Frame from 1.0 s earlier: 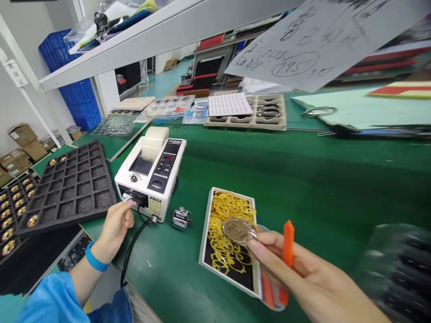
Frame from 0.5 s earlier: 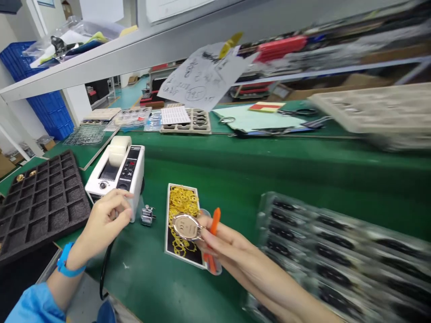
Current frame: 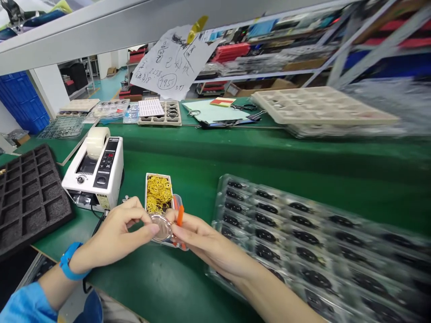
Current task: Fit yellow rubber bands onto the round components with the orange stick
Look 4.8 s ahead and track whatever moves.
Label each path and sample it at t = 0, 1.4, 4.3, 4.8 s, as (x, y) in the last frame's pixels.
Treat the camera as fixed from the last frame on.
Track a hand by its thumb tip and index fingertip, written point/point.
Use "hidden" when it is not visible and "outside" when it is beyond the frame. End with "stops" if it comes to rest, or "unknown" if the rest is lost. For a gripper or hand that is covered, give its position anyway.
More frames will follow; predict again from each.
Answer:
round gold metal component: (160, 228) (156, 235) hidden (245, 171)
round gold metal component: hidden hidden outside (121, 209)
left hand: (158, 226)/(153, 239) (164, 236)/(168, 228) outside (128, 208)/(128, 193)
right hand: (169, 224)/(171, 236) (166, 232)/(161, 240) unknown

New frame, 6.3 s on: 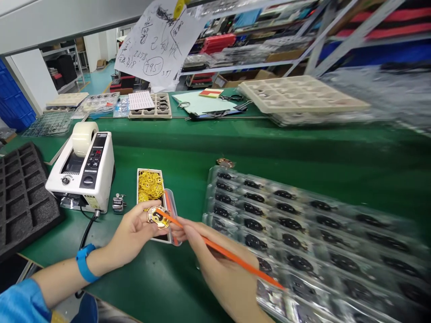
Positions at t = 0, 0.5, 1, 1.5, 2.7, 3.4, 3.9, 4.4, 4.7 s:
orange stick: (217, 248) (190, 272) (240, 251) (182, 266) (177, 236) (169, 258) (268, 261) (214, 225) (186, 206)
round gold metal component: (158, 217) (157, 216) (153, 222) (151, 223) (145, 206) (152, 216) (152, 217) (151, 213) (150, 211)
black round disc: hidden (224, 246) (224, 246) (224, 246) (224, 246) (224, 246) (224, 246) (192, 221) (154, 211)
yellow rubber band: (160, 218) (157, 216) (153, 221) (152, 223) (146, 207) (153, 217) (154, 218) (152, 214) hidden
left hand: (164, 223)/(164, 203) (163, 223)/(163, 204) (168, 229)/(160, 216) (162, 223)/(160, 217) (151, 212)/(145, 197) (164, 228)/(155, 205) (163, 225)/(155, 205) (155, 223)/(155, 201) (153, 216)/(156, 197)
right hand: (184, 226)/(171, 222) (169, 239)/(154, 228) (206, 225)/(190, 224) (173, 237)/(168, 247) (169, 226)/(171, 239) (153, 241)/(144, 237) (230, 244)/(243, 259) (201, 222)/(195, 232) (159, 205)/(160, 217)

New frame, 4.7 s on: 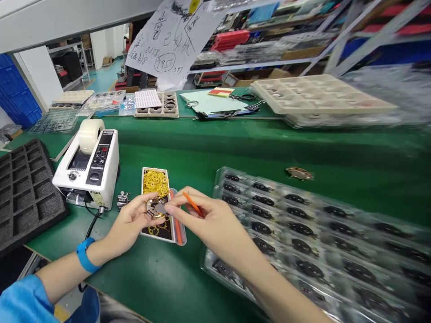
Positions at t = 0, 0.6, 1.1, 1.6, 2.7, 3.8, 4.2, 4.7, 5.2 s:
orange stick: (193, 205) (183, 208) (166, 214) (171, 218) (178, 228) (178, 229) (177, 219) (178, 219) (176, 224)
round gold metal component: (156, 209) (156, 208) (149, 210) (149, 212) (151, 217) (150, 214) (150, 221) (146, 214) (148, 209)
left hand: (159, 213)/(162, 195) (163, 217)/(163, 196) (156, 206)/(151, 200) (151, 212)/(151, 215) (161, 217)/(158, 208) (155, 217)/(153, 211) (160, 217)/(151, 214) (160, 217)/(149, 214) (159, 210)/(148, 216)
right hand: (165, 203)/(166, 215) (163, 204)/(163, 215) (157, 205)/(159, 206) (158, 209)/(159, 211) (159, 210)/(154, 213) (157, 214)/(154, 215) (162, 212)/(160, 223) (154, 211)/(168, 233) (155, 212)/(162, 230)

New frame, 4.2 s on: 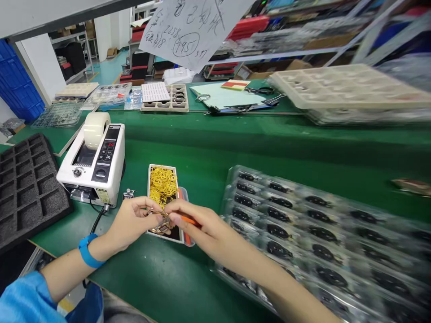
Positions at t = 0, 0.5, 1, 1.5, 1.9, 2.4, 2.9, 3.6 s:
orange stick: (189, 221) (190, 221) (188, 225) (210, 217) (194, 217) (197, 217) (193, 229) (191, 238)
round gold metal component: (159, 222) (155, 214) (157, 208) (151, 203) (162, 203) (163, 202) (156, 225) (156, 238)
left hand: (170, 218)/(160, 213) (170, 218)/(157, 213) (170, 210)/(156, 216) (151, 204)/(158, 209) (124, 223)/(126, 209) (99, 203)/(98, 210) (150, 234)/(140, 246) (152, 232)/(143, 242)
right hand: (172, 212)/(169, 224) (164, 211)/(178, 235) (165, 212)/(171, 231) (175, 204)/(176, 227) (166, 211)/(168, 222) (168, 212)/(168, 221) (165, 228)/(168, 242) (164, 242)/(172, 256)

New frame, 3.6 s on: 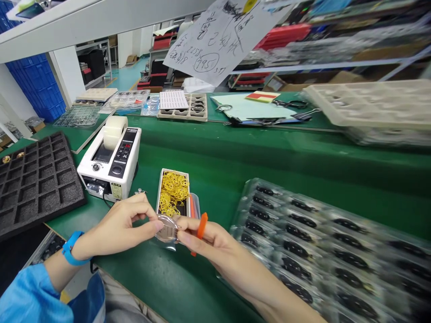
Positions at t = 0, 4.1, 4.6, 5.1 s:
orange stick: (200, 231) hidden hidden (249, 234)
round gold metal component: (166, 229) (221, 168) stops
round gold metal component: (6, 159) (6, 159) (19, 159) (31, 129)
left hand: (163, 224)/(153, 232) outside (26, 152)/(23, 153) (33, 132)/(27, 133)

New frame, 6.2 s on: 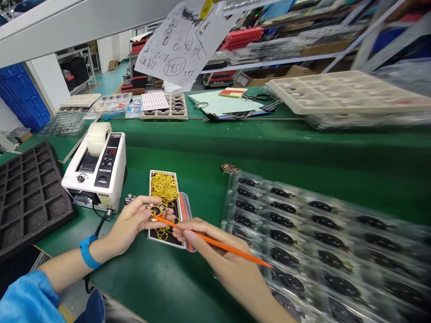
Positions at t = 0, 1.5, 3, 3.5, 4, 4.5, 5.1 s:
orange stick: (210, 240) (195, 272) (188, 285) (197, 282) (209, 276) (233, 262) (228, 245)
round gold metal component: (157, 212) (157, 220) (154, 215) (151, 212) (154, 214) (148, 220) (153, 218)
yellow rubber band: hidden (160, 220) (156, 216) (154, 212) (154, 215) (150, 220) (155, 218)
left hand: (156, 209)/(161, 203) (167, 223)/(167, 208) (162, 220)/(162, 205) (158, 215)/(158, 202) (157, 226)/(161, 203) (164, 222)/(159, 213) (158, 219)/(162, 206)
right hand: (184, 230)/(174, 231) (182, 249)/(160, 237) (170, 257)/(157, 248) (187, 264)/(169, 256) (189, 249)/(172, 243) (201, 237)/(187, 237) (203, 226)/(183, 227)

